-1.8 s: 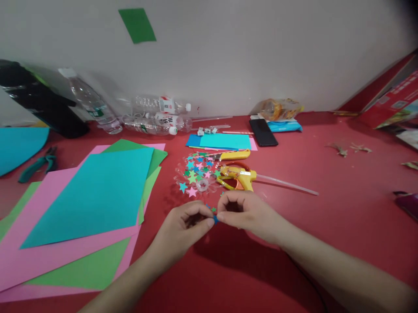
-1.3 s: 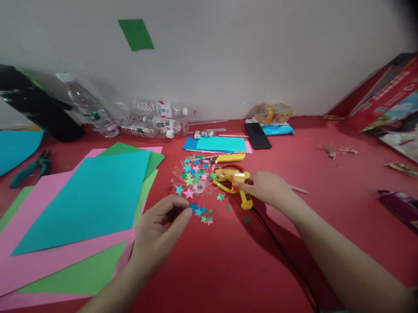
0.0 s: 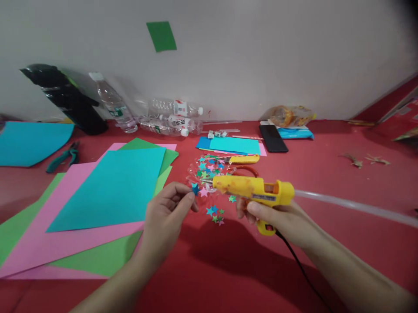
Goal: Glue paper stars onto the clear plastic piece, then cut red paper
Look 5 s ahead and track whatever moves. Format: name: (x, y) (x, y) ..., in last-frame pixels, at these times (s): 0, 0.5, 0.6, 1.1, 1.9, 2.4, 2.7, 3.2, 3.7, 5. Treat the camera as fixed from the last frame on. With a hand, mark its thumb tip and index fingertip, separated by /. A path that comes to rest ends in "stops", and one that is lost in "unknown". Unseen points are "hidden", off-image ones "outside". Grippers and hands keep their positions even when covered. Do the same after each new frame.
yellow hot glue gun: (257, 190) (250, 200) (250, 200) (250, 200) (250, 202) (249, 203) (250, 206) (280, 162) (251, 176) (248, 172)
dark blue paper star: (195, 190) (197, 193) (196, 193) (196, 193) (196, 194) (196, 194) (197, 192) (203, 196) (208, 200) hidden
left hand: (193, 193)/(193, 201) (194, 195)/(194, 203) (194, 195)/(194, 203) (193, 197)/(194, 204) (193, 196)/(195, 204) (192, 197)/(194, 204) (192, 197)/(195, 203) (197, 201)/(201, 207) (205, 200)/(204, 206) (208, 200)/(218, 189)
right hand: (244, 205)/(238, 209) (238, 211)/(243, 221) (238, 212)/(244, 221) (237, 212)/(232, 215) (235, 213)/(225, 207) (235, 214)/(227, 212) (235, 219)/(235, 221) (266, 172)/(262, 183) (249, 181)/(263, 194) (237, 188)/(237, 195)

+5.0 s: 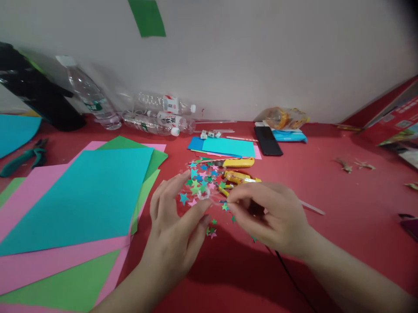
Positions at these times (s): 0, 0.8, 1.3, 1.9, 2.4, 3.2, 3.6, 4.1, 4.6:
left hand: (199, 213)/(211, 201) (199, 208)/(210, 204) (201, 211)/(211, 207) (205, 210)/(211, 210) (203, 209)/(210, 211) (198, 203)/(204, 207) (196, 203)/(203, 205) (199, 207)/(208, 207) (200, 209)/(209, 212)
right hand: (233, 204)/(233, 213) (224, 210)/(221, 216) (223, 207)/(223, 214) (220, 208)/(220, 211) (217, 209)/(215, 211) (218, 208)/(213, 211) (218, 208)/(214, 210) (217, 208)/(210, 204) (216, 209)/(216, 217)

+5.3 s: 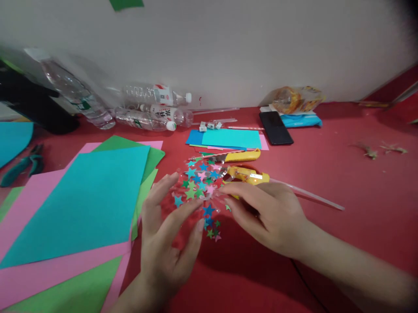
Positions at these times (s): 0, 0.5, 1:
left hand: (196, 216)/(203, 202) (198, 221)/(210, 209) (186, 216)/(186, 222)
right hand: (231, 199)/(223, 197) (223, 213)/(225, 214) (251, 185)/(247, 188)

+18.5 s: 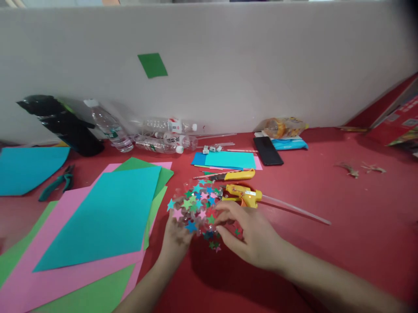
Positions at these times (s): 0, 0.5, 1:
right hand: (222, 227)/(214, 213) (226, 213)/(222, 213) (217, 206)/(211, 190)

